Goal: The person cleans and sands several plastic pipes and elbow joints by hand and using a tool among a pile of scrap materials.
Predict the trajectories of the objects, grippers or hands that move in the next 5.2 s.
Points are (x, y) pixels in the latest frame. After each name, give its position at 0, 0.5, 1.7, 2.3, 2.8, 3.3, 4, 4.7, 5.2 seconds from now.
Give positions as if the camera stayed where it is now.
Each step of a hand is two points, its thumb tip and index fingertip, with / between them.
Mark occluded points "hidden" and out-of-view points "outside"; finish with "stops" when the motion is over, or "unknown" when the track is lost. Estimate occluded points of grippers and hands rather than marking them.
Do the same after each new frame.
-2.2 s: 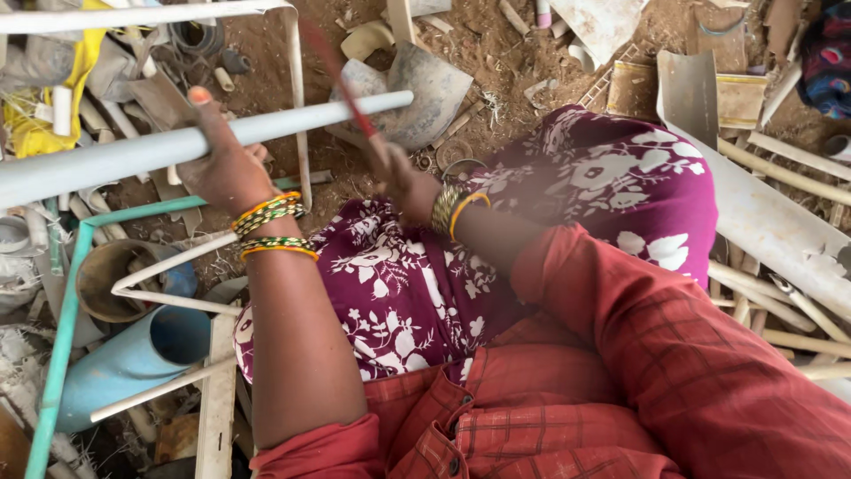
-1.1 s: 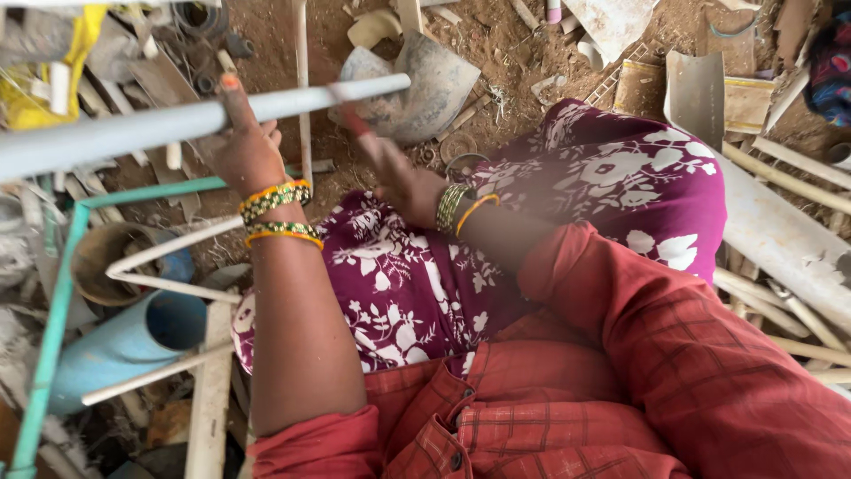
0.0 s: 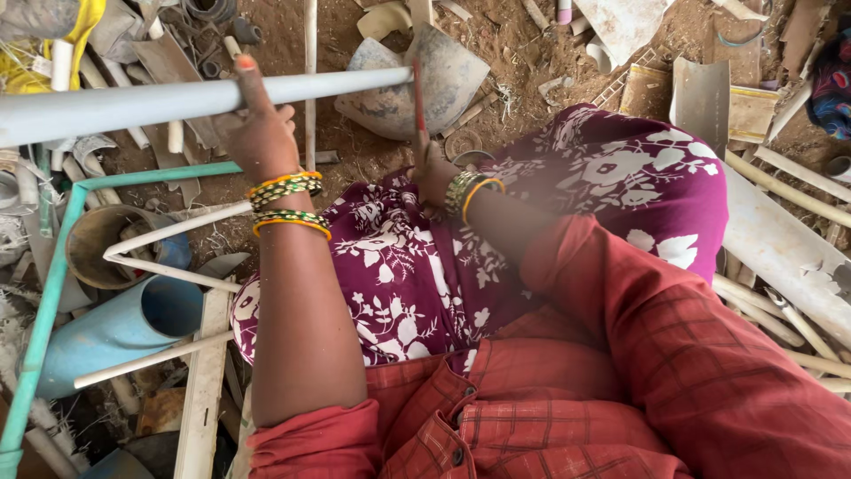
long gray plastic pipe: (160, 102) (165, 105) (165, 133) (172, 122) (171, 131) (176, 131) (180, 125) (182, 131) (198, 122)
red hacksaw blade tool: (419, 100) (403, 100) (413, 103) (345, 99) (415, 97) (368, 106) (358, 104) (404, 116) (361, 112)
left hand: (248, 63)/(258, 92) (256, 59)/(256, 85) (261, 89)/(252, 94) (254, 83)/(247, 94) (253, 85)/(243, 99) (245, 87)/(246, 104) (252, 87)/(255, 105) (253, 88)/(253, 104) (265, 84)/(257, 104)
right hand: (403, 184)/(399, 150) (394, 184)/(402, 148) (397, 176)/(407, 149) (384, 186)/(388, 146) (397, 184)/(402, 152) (391, 185)/(402, 154) (394, 190)/(401, 149) (398, 189)/(412, 162) (386, 192)/(392, 154)

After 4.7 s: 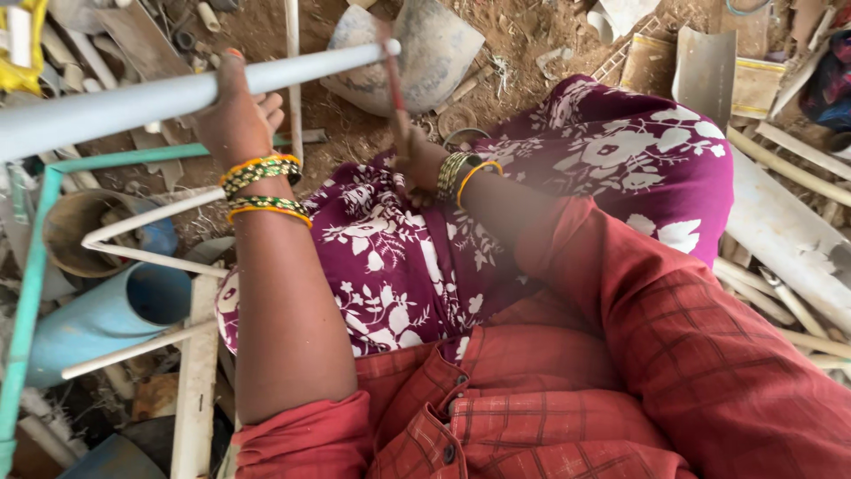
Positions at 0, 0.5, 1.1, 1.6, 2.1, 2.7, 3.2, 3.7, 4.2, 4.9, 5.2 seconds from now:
long gray plastic pipe: (153, 100) (170, 90) (408, 30) outside hidden hidden hidden hidden hidden hidden hidden
red hacksaw blade tool: (395, 82) (348, 78) (232, 53) (845, 146) outside outside outside outside outside (411, 36) (354, 40)
short wide white pipe piece: hidden hidden outside outside outside outside outside outside outside (389, 27) (385, 15)
left hand: (228, 51)/(231, 70) (241, 46)/(235, 69) (272, 21)/(323, 20) (368, 48)/(371, 43) (412, 39)/(419, 30) (403, 78)/(400, 60) outside/(385, 17) outside/(342, 20) (395, 50)/(386, 46) (430, 81)/(425, 44) (421, 79)/(414, 46)
right hand: (389, 162)/(405, 133) (377, 166)/(383, 124) (415, 84)/(409, 41) outside outside outside outside unknown

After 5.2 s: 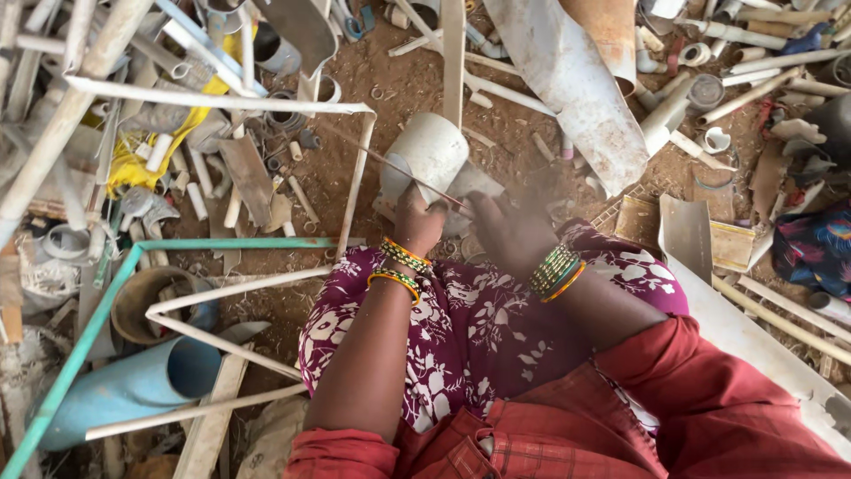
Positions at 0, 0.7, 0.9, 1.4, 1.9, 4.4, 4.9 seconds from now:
red hacksaw blade tool: (402, 170) (454, 140) (424, 163) (446, 148) (454, 143) (413, 137) (386, 150)
short wide white pipe piece: (424, 157) (433, 167) (432, 163) (426, 164) (431, 167) (408, 171) (408, 155)
left hand: (443, 200)/(440, 177) (454, 201)/(444, 183) (452, 204)/(442, 184) (445, 204)/(434, 183) (444, 208)/(438, 177) (403, 217)/(407, 191) (407, 212)/(412, 187)
right hand: (476, 225)/(474, 192) (500, 203)/(496, 187) (485, 232)/(476, 192) (477, 204)/(486, 196) (473, 216)/(469, 185) (411, 213)/(415, 166) (400, 210)/(404, 169)

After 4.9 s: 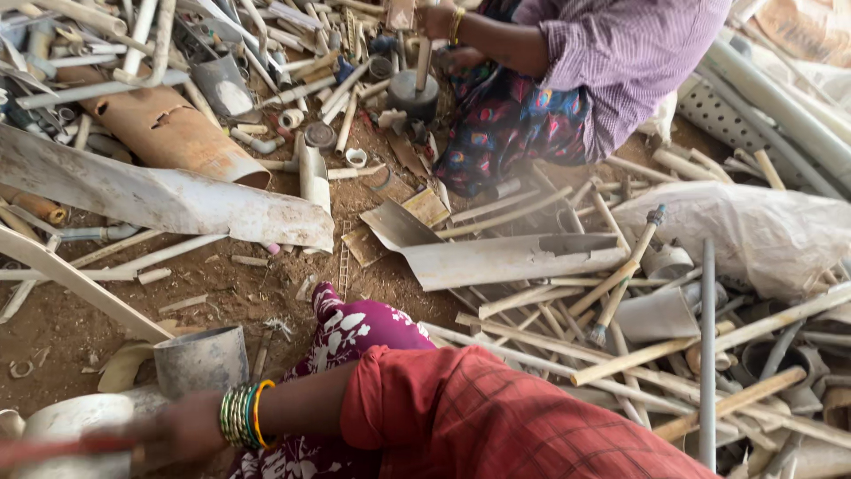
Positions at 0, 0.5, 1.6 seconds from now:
red hacksaw blade tool: (60, 448) (53, 471) (40, 468)
short wide white pipe piece: (77, 436) (92, 444) (119, 426)
right hand: (144, 471)/(109, 434) outside/(96, 439) (162, 466)/(120, 437)

